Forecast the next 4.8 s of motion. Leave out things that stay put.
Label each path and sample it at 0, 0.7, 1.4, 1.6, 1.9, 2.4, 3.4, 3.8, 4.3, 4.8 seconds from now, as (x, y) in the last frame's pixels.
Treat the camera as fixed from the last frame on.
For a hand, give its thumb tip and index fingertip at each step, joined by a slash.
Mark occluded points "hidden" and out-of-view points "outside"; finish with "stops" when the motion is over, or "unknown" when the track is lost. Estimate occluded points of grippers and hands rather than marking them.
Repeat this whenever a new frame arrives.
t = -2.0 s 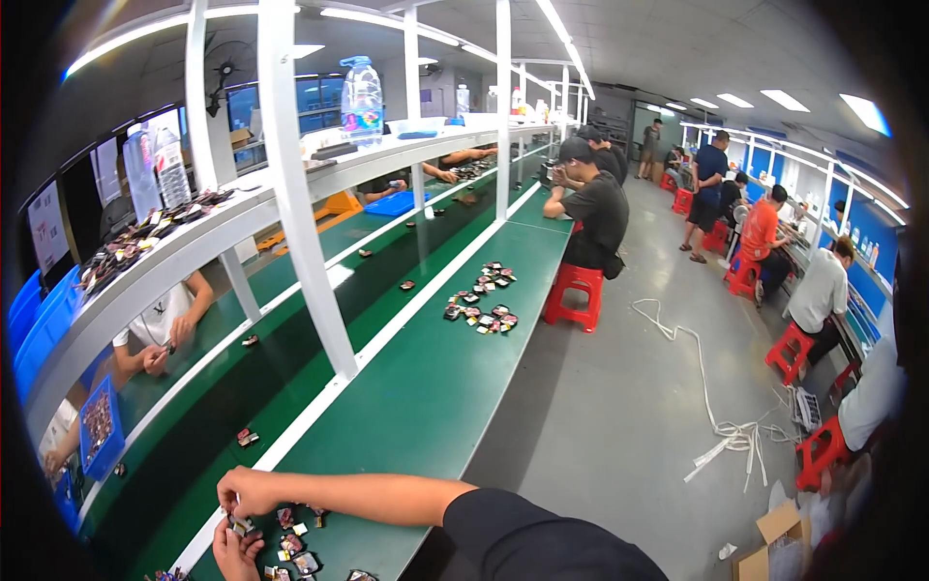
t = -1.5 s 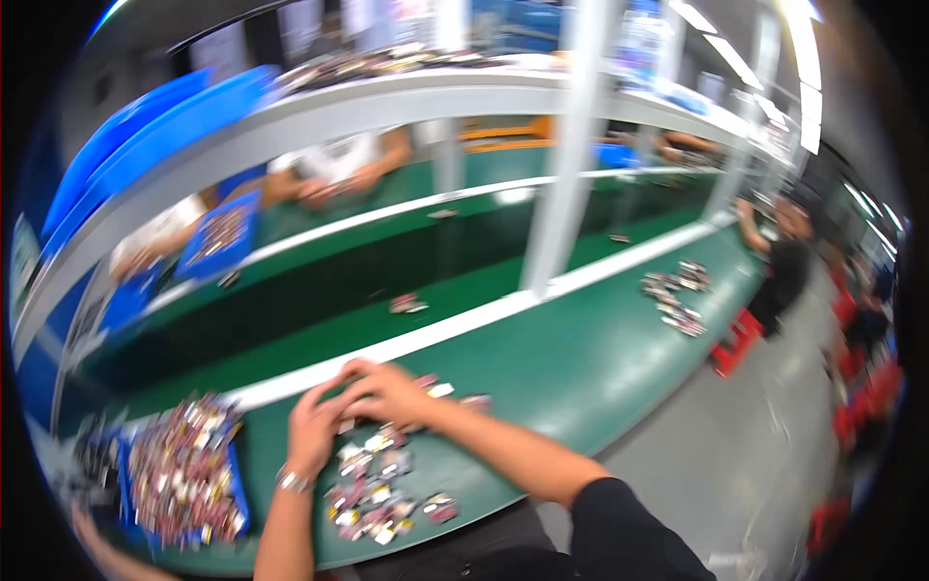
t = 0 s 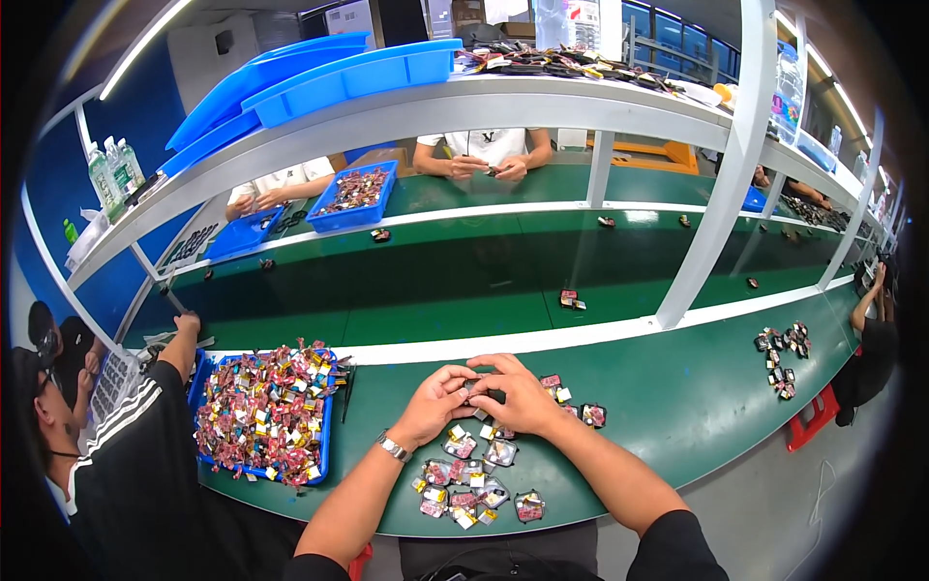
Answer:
small black electronic module with red board: (473, 388) (477, 386) (491, 386) (488, 382) (487, 383) (479, 387) (515, 294) (510, 302) stops
small black electronic module with red board: (550, 385) (550, 385) (550, 385) (550, 385) (550, 385) (550, 385) (550, 385) (550, 390) (492, 389) (484, 389)
right hand: (478, 400)/(477, 393) (475, 396)/(470, 386) (476, 394)/(469, 386) (473, 395)/(466, 385) (478, 388)/(475, 380) (478, 389)/(474, 380) (522, 294)/(529, 286) (549, 389)/(552, 376) (500, 383)/(501, 373) (492, 378)/(490, 370)

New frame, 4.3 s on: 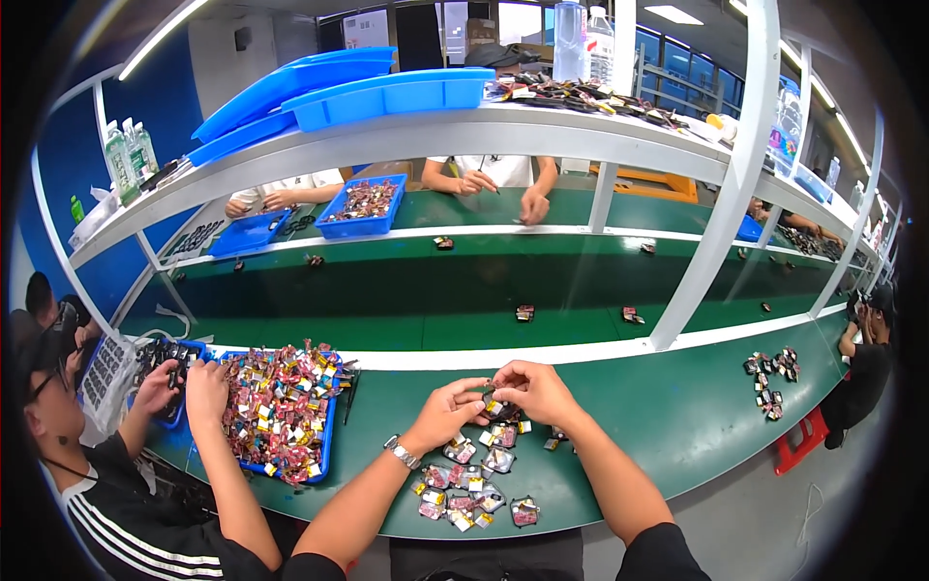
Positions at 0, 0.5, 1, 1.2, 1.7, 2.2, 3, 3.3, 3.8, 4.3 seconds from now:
left hand: (482, 407)/(488, 384) (476, 396)/(483, 381) (481, 400)/(488, 387) (479, 401)/(484, 386) (480, 404)/(488, 390) (474, 399)/(481, 386) (469, 397)/(472, 385) stops
right hand: (498, 393)/(500, 384) (492, 388)/(490, 380) (498, 406)/(494, 402) (492, 404)/(490, 399) (495, 409)/(491, 403) (485, 408)/(481, 399) (484, 406)/(479, 397) (481, 406)/(473, 396) (481, 398)/(478, 387) (484, 400)/(480, 388)

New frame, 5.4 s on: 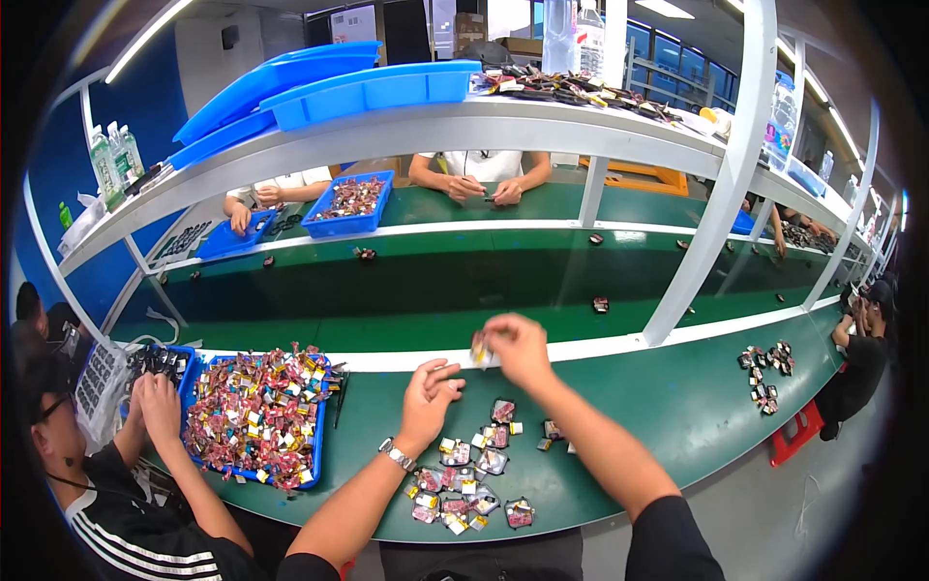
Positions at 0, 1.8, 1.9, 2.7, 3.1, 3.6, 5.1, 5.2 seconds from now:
small black electronic module with red board: (482, 349) (608, 301) stops
small black electronic module with red board: (502, 411) (478, 397) stops
left hand: (448, 385)/(443, 364) (468, 402)/(476, 382) (468, 403)/(476, 383) (464, 401)/(473, 388) stops
right hand: (485, 337)/(486, 329) (486, 406)/(483, 399) (485, 406)/(483, 399) (479, 411)/(474, 402) (475, 410)/(467, 400) (478, 409)/(468, 400) (479, 393)/(478, 379) (477, 393)/(476, 380)

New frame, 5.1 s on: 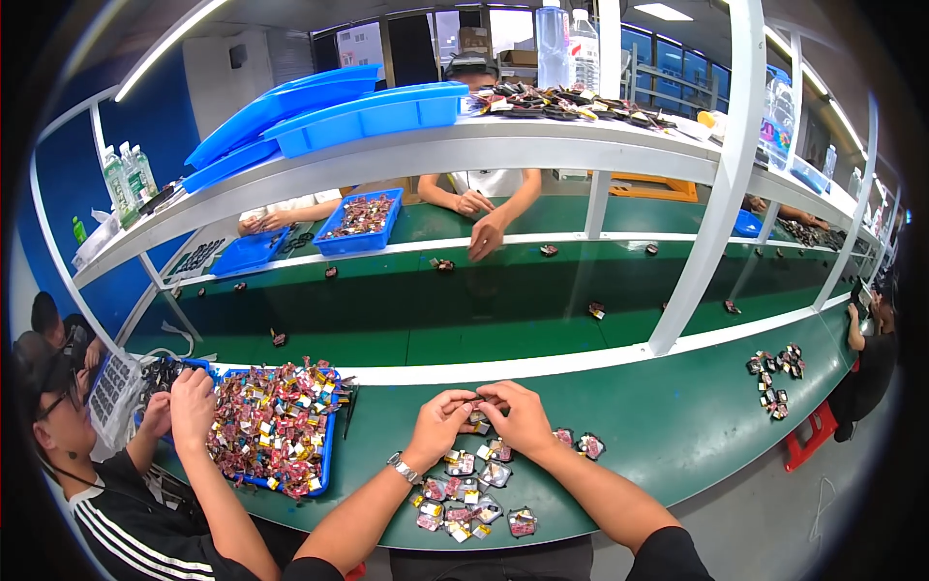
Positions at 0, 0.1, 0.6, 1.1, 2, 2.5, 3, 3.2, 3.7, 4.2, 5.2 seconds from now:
small black electronic module with red board: (478, 407) (478, 406) (483, 405) (462, 410) (595, 319) stops
small black electronic module with red board: (499, 449) (499, 449) (499, 449) (499, 449) (499, 449) (484, 428) (474, 410) (477, 408) (477, 413) (477, 410) (471, 406)
left hand: (468, 405)/(474, 396) (468, 406)/(473, 396) (469, 411)/(475, 396) (466, 412)/(476, 400) (464, 406)/(471, 398) (480, 422)/(488, 410) (470, 411)/(476, 390) (471, 414)/(475, 395) (472, 417)/(475, 399) (468, 413)/(474, 399) (465, 408)/(467, 394)
right hand: (483, 404)/(481, 390) (481, 405)/(480, 391) (484, 404)/(482, 394) (478, 414)/(477, 404) (511, 418)/(523, 406) (495, 424)/(496, 410) (488, 415)/(485, 404) (489, 419)/(486, 408) (484, 422)/(482, 415) (480, 421)/(477, 412) (476, 418)/(470, 407)

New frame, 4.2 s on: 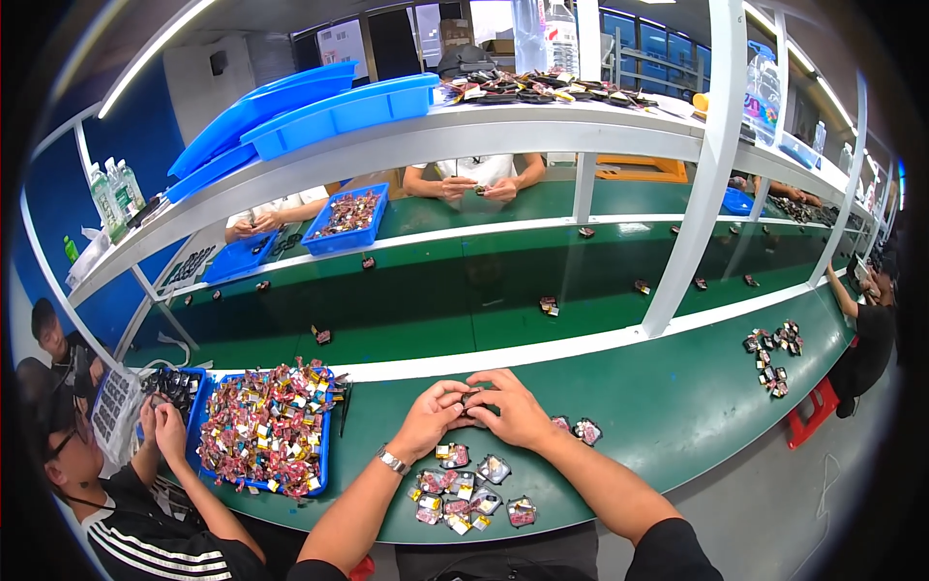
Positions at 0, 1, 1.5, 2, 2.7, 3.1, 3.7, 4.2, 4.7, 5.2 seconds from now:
small black electronic module with red board: (469, 402) (463, 398) (460, 399) (466, 404) (472, 388) (508, 315) stops
small black electronic module with red board: (560, 424) (560, 424) (560, 424) (560, 424) (560, 424) (560, 424) (541, 431) (515, 432) (480, 411) (476, 407)
left hand: (461, 405)/(467, 391) (459, 400)/(460, 386) (458, 401)/(462, 385) (459, 399)/(461, 387) (453, 397)/(451, 377) (449, 392)/(454, 381) (471, 408)/(479, 396) (475, 412)/(481, 401) (472, 406)/(481, 386) (468, 410)/(477, 391)
right hand: (474, 412)/(471, 404) (470, 410)/(463, 399) (473, 404)/(470, 394) (470, 402)/(469, 392) (476, 374)/(479, 366) (522, 309)/(530, 303) (538, 419)/(539, 413) (517, 421)/(520, 414) (492, 408)/(489, 401) (487, 416)/(483, 408)

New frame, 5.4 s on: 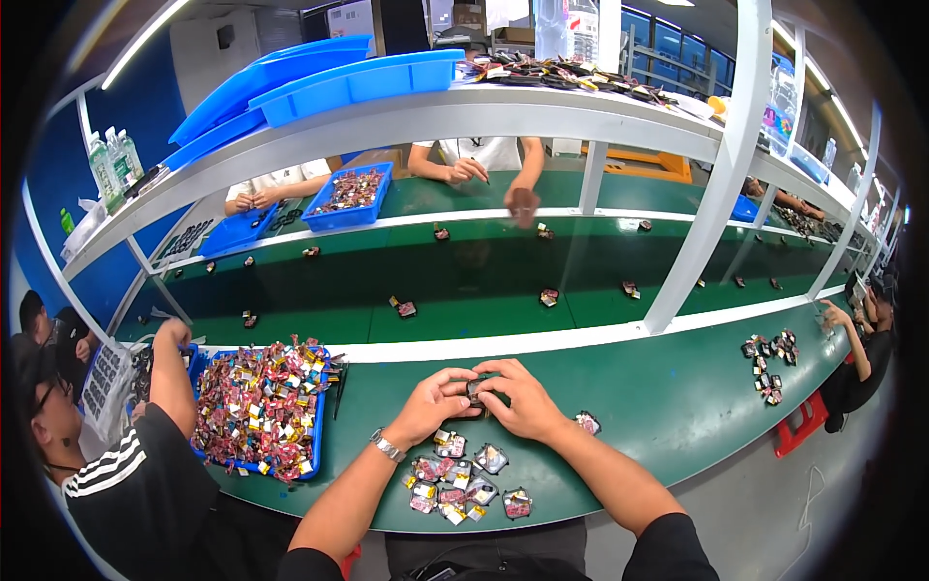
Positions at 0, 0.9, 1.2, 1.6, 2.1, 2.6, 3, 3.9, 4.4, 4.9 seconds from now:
small black electronic module with red board: (476, 392) (474, 393) (476, 392) (474, 390) (474, 389) (473, 389) (471, 391) (476, 395) (487, 380) (517, 341)
small black electronic module with red board: (406, 308) (406, 308) (406, 308) (406, 308) (406, 308) (406, 308) (406, 308) (406, 308) (406, 308) (478, 307)
left hand: (466, 398)/(474, 377) (465, 393)/(471, 381) (463, 392)/(471, 381) (464, 393)/(469, 383) (460, 390)/(465, 381) (461, 388)/(467, 376) (461, 389)/(469, 378) (465, 392)/(469, 380) (461, 388)/(465, 368) (450, 384)/(456, 371)
right hand: (485, 398)/(481, 393) (478, 403)/(477, 396) (477, 404)/(473, 394) (474, 405)/(468, 394) (474, 404)/(465, 391) (480, 398)/(477, 387) (480, 398)/(478, 387) (480, 389)/(480, 377) (497, 363)/(496, 355) (499, 305)/(518, 294)

